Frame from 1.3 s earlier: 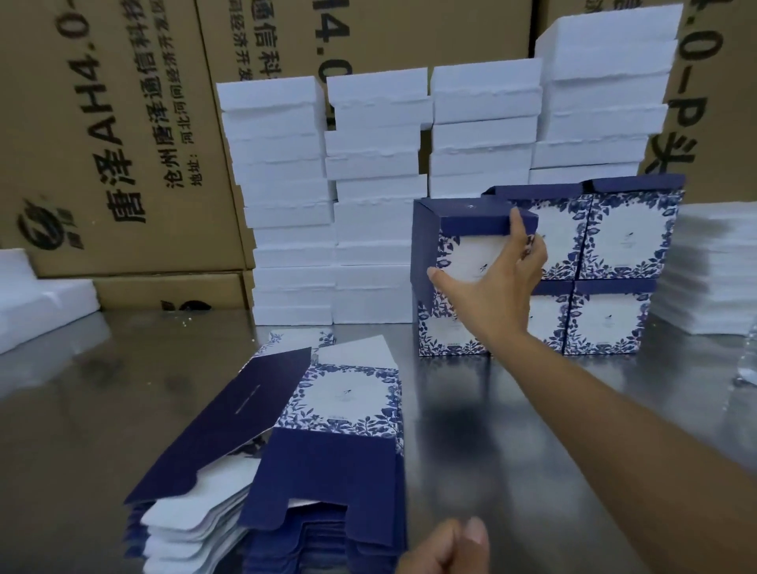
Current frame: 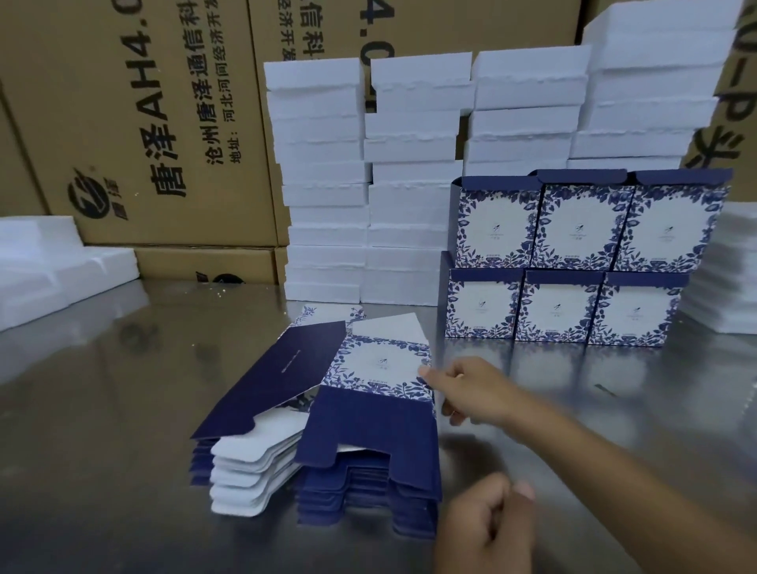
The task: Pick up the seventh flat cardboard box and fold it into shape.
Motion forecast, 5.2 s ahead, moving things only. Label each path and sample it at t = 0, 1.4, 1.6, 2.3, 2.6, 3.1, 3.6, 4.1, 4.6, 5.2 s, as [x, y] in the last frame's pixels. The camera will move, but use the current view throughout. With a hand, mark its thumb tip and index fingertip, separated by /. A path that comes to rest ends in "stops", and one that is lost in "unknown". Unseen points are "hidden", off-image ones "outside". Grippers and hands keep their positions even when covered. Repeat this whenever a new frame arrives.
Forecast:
navy floral folding carton: [337, 379] hidden hidden [647, 449] [627, 474] [586, 467] [577, 492] [574, 512] [568, 543] outside

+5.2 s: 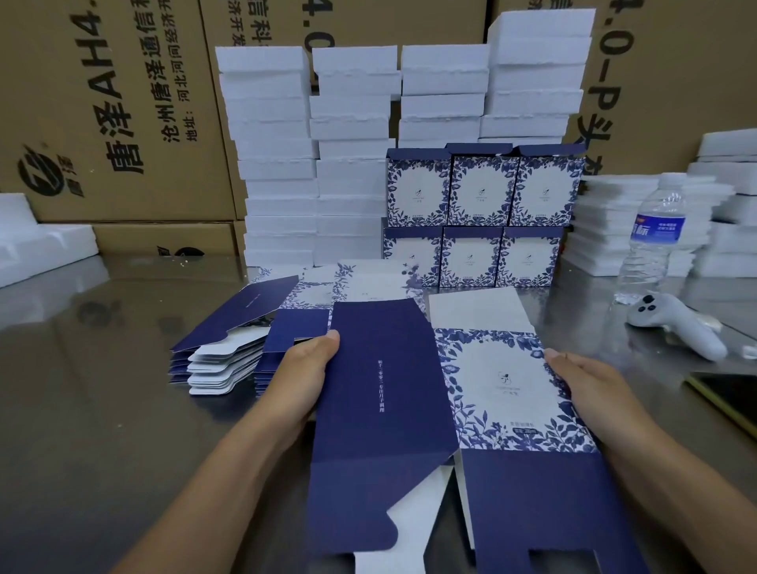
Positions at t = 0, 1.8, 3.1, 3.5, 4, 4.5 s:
navy floral folding carton: [444, 396] [448, 406] [460, 388] [453, 377] [447, 357] [459, 359]
left hand: [337, 325]/[365, 342] [395, 368]/[356, 336] [347, 326]/[339, 362] [341, 325]/[356, 358] [337, 324]/[340, 341] [353, 334]/[371, 354]
right hand: [540, 356]/[522, 375] [553, 329]/[530, 350] [551, 340]/[549, 376] [541, 349]/[538, 385] [541, 343]/[527, 370] [547, 345]/[527, 374]

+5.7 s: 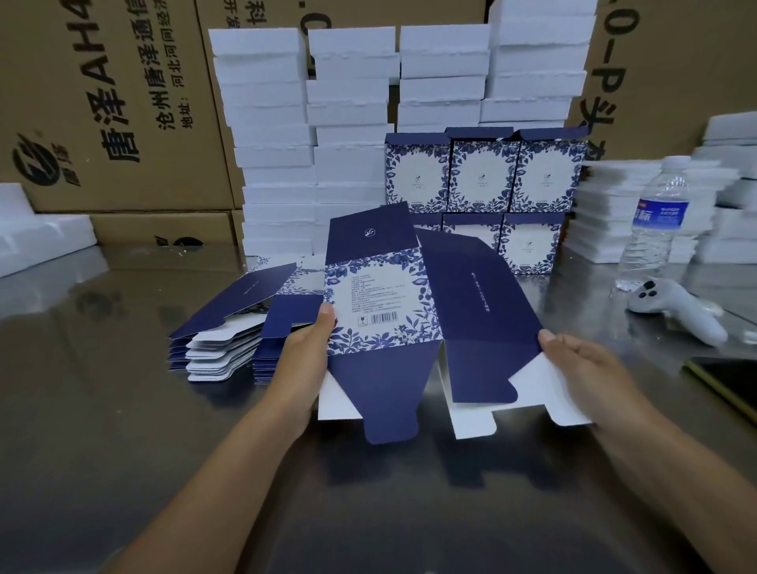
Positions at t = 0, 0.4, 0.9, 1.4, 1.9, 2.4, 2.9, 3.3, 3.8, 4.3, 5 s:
navy floral folding carton: [433, 314] [436, 321] [448, 324] [454, 316] [442, 317] [446, 315] [455, 318] [448, 321] [439, 320] [463, 314] [451, 316]
left hand: [330, 298]/[353, 320] [346, 312]/[362, 320] [379, 326]/[397, 319] [418, 377]/[388, 284] [419, 343]/[380, 280] [371, 305]/[396, 298] [407, 318]/[389, 326] [414, 352]/[389, 312] [403, 330]/[370, 296] [424, 340]/[384, 281] [428, 374]/[433, 377]
right hand: [537, 332]/[538, 364] [519, 342]/[528, 335] [475, 378]/[487, 318] [519, 339]/[489, 371] [519, 330]/[490, 380] [538, 325]/[502, 361] [550, 311]/[520, 353] [549, 316]/[524, 362] [478, 349]/[491, 368] [501, 339]/[515, 382] [479, 364]/[497, 390]

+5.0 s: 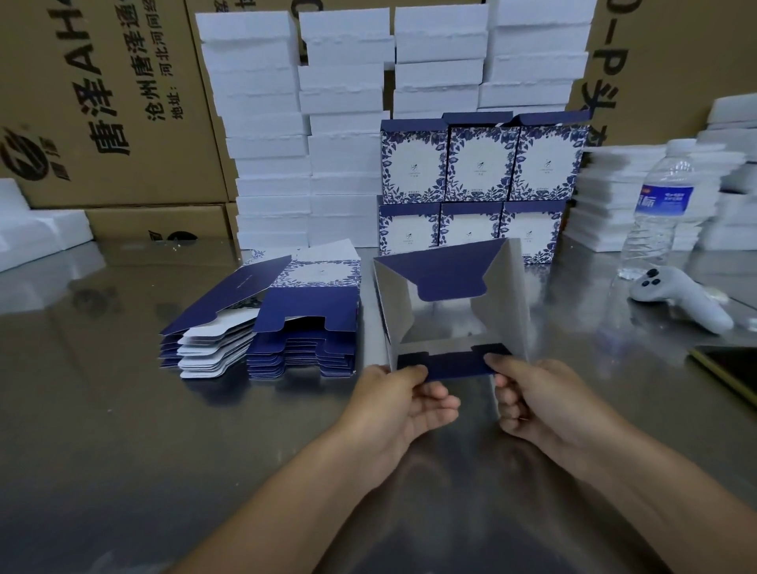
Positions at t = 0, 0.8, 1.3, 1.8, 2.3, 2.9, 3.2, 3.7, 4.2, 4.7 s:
navy floral folding carton: [450, 308] [451, 305] [447, 303] [441, 305] [453, 315] [434, 328] [455, 325] [454, 324] stops
left hand: [426, 368]/[431, 371] [451, 365]/[453, 377] [449, 375]/[449, 374] [438, 371]/[440, 375] [395, 330]/[384, 300] [424, 290]/[401, 275] [445, 323]/[428, 295] [437, 310]/[420, 292] [433, 319]/[419, 289] [431, 313]/[418, 289]
right hand: [479, 356]/[498, 383] [449, 372]/[470, 400] [453, 361]/[481, 390] [463, 352]/[487, 387] [484, 334]/[518, 272] [508, 335]/[512, 306] [513, 320]/[528, 356] [497, 340]/[518, 367] [489, 347]/[518, 383] [484, 364]/[509, 392]

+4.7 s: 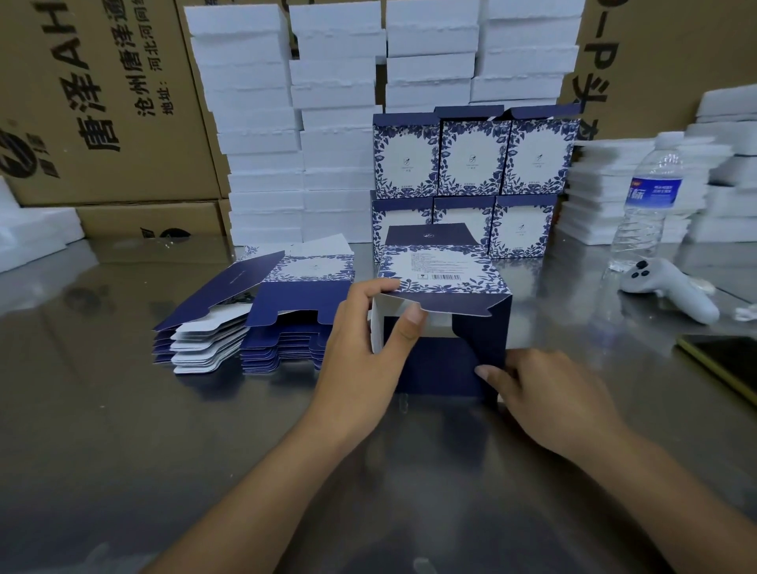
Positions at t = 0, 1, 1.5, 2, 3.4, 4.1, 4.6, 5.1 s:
navy floral folding carton: [442, 311] [411, 300] [444, 315] [482, 329] [463, 329] stops
left hand: [421, 303]/[408, 281] [356, 272]/[364, 282] [410, 299]/[404, 276] [441, 338]/[424, 307] [418, 327]/[378, 355] [421, 341]/[396, 361] [425, 359]/[392, 383] [423, 375]/[396, 395]
right hand: [475, 355]/[500, 382] [472, 349]/[499, 371] [469, 324]/[493, 272] [534, 286]/[529, 305] [518, 299]/[495, 293] [514, 301]/[492, 293] [514, 300]/[489, 295] [522, 296]/[492, 291]

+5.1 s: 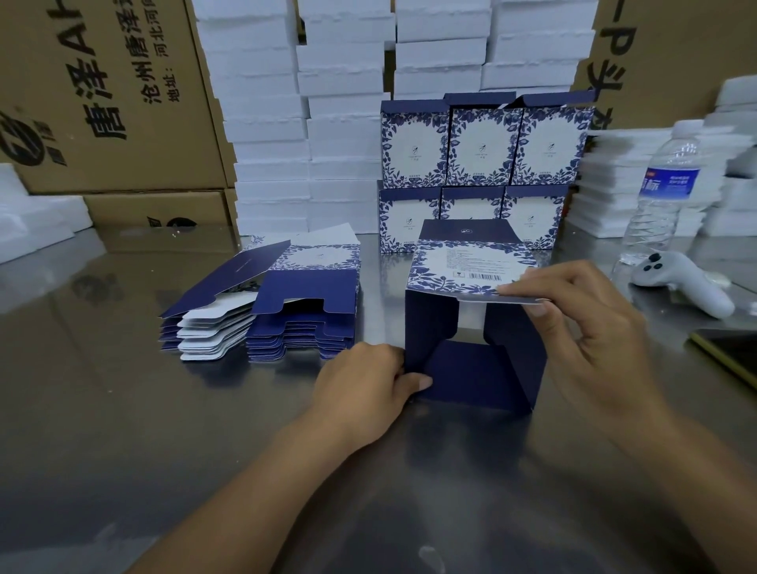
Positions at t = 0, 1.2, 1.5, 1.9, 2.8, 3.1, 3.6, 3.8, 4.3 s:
navy floral folding carton: [474, 316] [475, 317] [463, 329] [463, 331] [463, 327] [460, 325] stops
left hand: [430, 366]/[402, 385] [441, 308]/[438, 280] [458, 314]/[449, 300] [462, 311]/[459, 311] [439, 304]/[445, 307] [434, 305]/[438, 304] [423, 299]/[429, 303] [414, 292]/[428, 297] [410, 294]/[424, 298]
right hand: [534, 285]/[503, 280] [487, 321]/[487, 277] [476, 323]/[473, 294] [481, 309]/[474, 302] [496, 303]/[488, 292] [511, 296]/[494, 287] [518, 292]/[504, 272] [514, 292]/[496, 279] [532, 285]/[494, 282]

